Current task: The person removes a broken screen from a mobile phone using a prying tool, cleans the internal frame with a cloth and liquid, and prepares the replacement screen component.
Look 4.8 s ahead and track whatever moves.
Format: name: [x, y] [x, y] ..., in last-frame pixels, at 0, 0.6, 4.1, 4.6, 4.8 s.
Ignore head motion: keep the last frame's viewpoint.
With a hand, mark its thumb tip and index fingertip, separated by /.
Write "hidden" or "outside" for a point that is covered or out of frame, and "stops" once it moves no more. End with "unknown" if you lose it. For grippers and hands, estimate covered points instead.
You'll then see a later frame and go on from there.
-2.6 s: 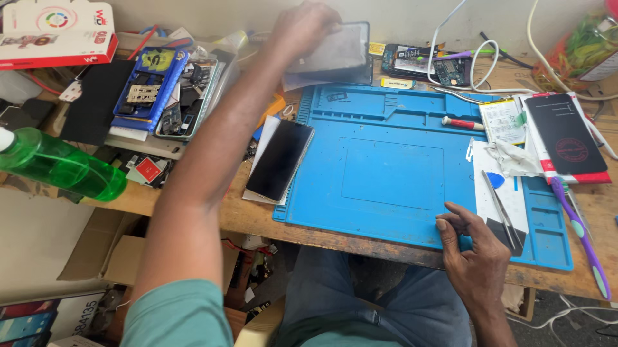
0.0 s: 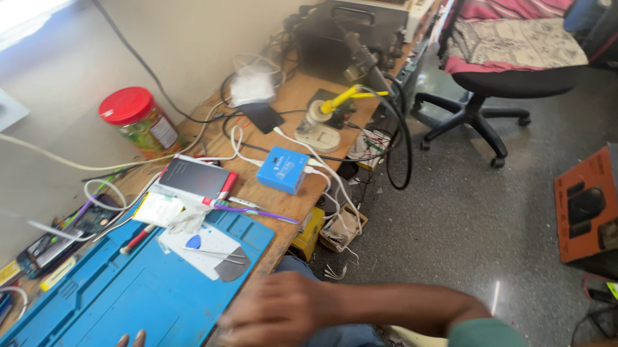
right hand: [245, 337]/[231, 331] [394, 245]/[390, 233] outside [290, 48]/[287, 23] unknown

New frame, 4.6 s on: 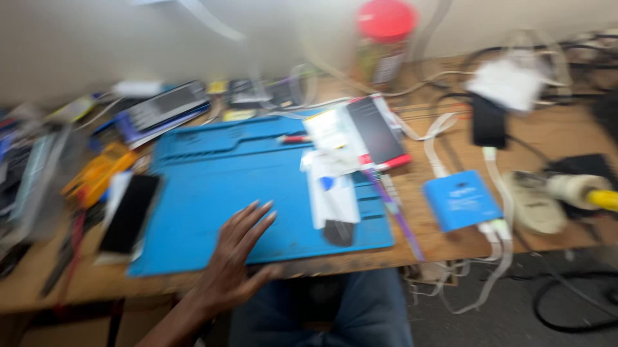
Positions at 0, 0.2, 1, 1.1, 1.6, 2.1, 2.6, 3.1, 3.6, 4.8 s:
black smartphone: hidden hidden [178, 197] [192, 198] [203, 206] [208, 214] stops
flat black prying card: [339, 232] [339, 232] [339, 232] [326, 240] [350, 240] [282, 150] [282, 157] [276, 167] [271, 166] [275, 169]
left hand: [278, 268]/[269, 215] [226, 250]/[233, 198] [123, 167]/[179, 148] [138, 161]/[189, 147] [167, 163]/[214, 158] [193, 163]/[230, 175] [200, 163]/[236, 176] [200, 166]/[236, 182] [203, 168]/[238, 190] [200, 168]/[234, 183]

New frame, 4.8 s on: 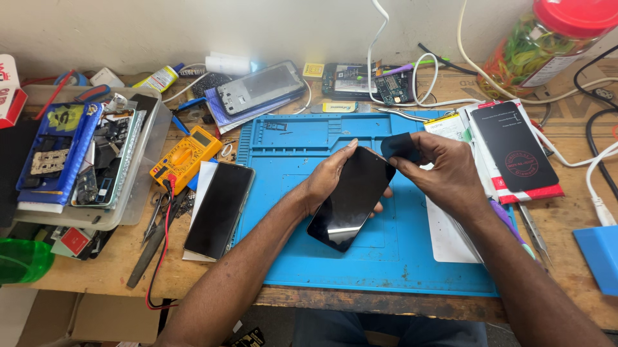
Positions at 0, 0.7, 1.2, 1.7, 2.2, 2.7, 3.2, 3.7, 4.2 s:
black smartphone: [351, 199] [350, 199] [351, 199] [352, 199] [349, 196] [351, 198] [348, 198] [349, 211] [352, 213]
flat black prying card: [400, 147] [393, 149] [399, 146] [400, 148] [391, 152] [395, 153] [424, 142] [394, 152] [393, 151]
left hand: [353, 139]/[385, 164] [354, 142]/[385, 168] [356, 141]/[387, 168] [359, 141]/[388, 167] [356, 140]/[385, 166] [357, 142]/[385, 168] [349, 142]/[380, 165] [360, 155]/[388, 190] [359, 157]/[391, 185]
right hand: [394, 161]/[393, 147] [390, 162]/[389, 146] [392, 162]/[391, 147] [393, 164]/[392, 148] [390, 162]/[391, 142] [390, 166]/[388, 152] [409, 161]/[410, 145] [387, 170]/[387, 155] [389, 167]/[386, 154]

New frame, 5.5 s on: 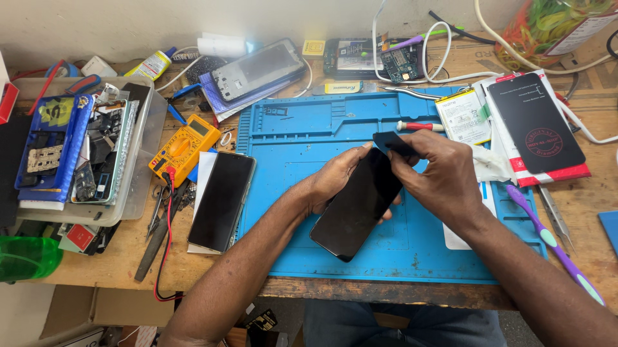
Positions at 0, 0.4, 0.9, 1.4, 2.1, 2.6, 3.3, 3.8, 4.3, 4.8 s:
black smartphone: [357, 204] [357, 206] [357, 209] [360, 213] [354, 168] [356, 170] [356, 172] [356, 170] [358, 171] [355, 176]
flat black prying card: [391, 144] [394, 151] [395, 150] [400, 147] [395, 139] [392, 146] [386, 148] [381, 143] [374, 124] [397, 165]
left hand: [366, 143]/[396, 177] [365, 143]/[393, 180] [369, 144]/[392, 188] [373, 145]/[397, 192] [311, 119]/[362, 116] [314, 125]/[358, 118] [311, 126]/[354, 121] [309, 125]/[352, 120] [313, 127]/[354, 121] [310, 132]/[355, 125]
right hand: [392, 156]/[389, 143] [391, 159]/[390, 155] [389, 162]/[388, 157] [394, 158]/[393, 154] [387, 157]/[387, 155] [386, 160]/[390, 163] [378, 158]/[386, 166] [374, 153]/[383, 160] [366, 134]/[383, 148] [381, 169]/[402, 178]

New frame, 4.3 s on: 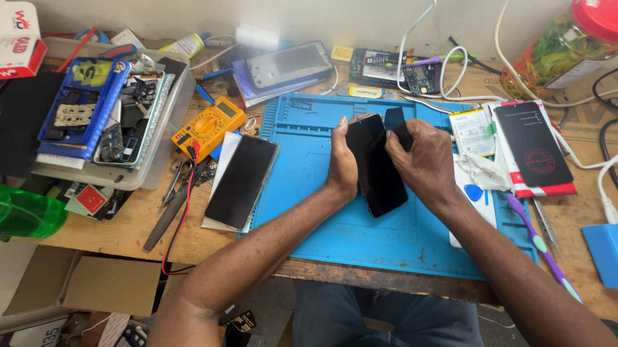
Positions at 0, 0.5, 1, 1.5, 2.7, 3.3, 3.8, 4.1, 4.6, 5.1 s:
black smartphone: [376, 166] [373, 169] [373, 169] [373, 167] [376, 170] [378, 168] [378, 174] [382, 176] [391, 185] [391, 189]
flat black prying card: [397, 124] [412, 164] [415, 190] [410, 169] [404, 113] [429, 129] [436, 137] [441, 149] [450, 177] [448, 190]
left hand: [341, 121]/[378, 121] [338, 124]/[379, 124] [338, 124]/[374, 117] [338, 121]/[375, 116] [345, 117]/[387, 115] [345, 115]/[400, 133] [352, 134]/[406, 141] [362, 146]/[411, 145] [394, 163]/[394, 154] [395, 195]/[404, 186]
right hand: [389, 132]/[402, 146] [397, 167]/[415, 177] [407, 197]/[422, 208] [402, 177]/[411, 188] [392, 123]/[391, 121] [418, 133]/[418, 124] [420, 147]/[422, 137] [426, 155]/[425, 143] [436, 177]/[436, 165] [435, 185]/[435, 172]

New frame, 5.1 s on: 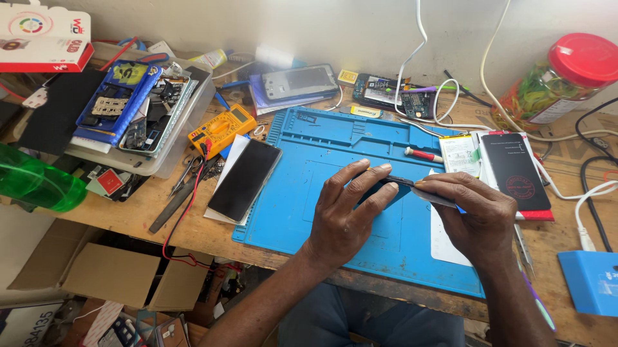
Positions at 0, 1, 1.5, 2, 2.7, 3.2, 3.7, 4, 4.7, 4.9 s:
black smartphone: [383, 193] [405, 184] [406, 184] [405, 182] [419, 180] [428, 178] [431, 178] [435, 179] [414, 179] [405, 180]
flat black prying card: [434, 198] [440, 173] [437, 173] [436, 175] [471, 171] [464, 180] [463, 185] [463, 188] [448, 175] [430, 190]
left hand: [386, 198]/[394, 188] [423, 187]/[407, 162] [422, 184]/[406, 160] [421, 181]/[405, 159] [435, 186]/[439, 151] [436, 190]/[440, 156] [434, 188]/[441, 154] [435, 185]/[443, 155] [426, 193]/[421, 157] [422, 195]/[413, 158]
right hand: [423, 194]/[423, 180] [432, 180]/[437, 167] [429, 178]/[434, 166] [430, 180]/[432, 170] [467, 174]/[473, 161] [462, 186]/[464, 170] [460, 189]/[463, 173] [456, 190]/[462, 176] [441, 188]/[438, 174] [434, 198]/[437, 185]

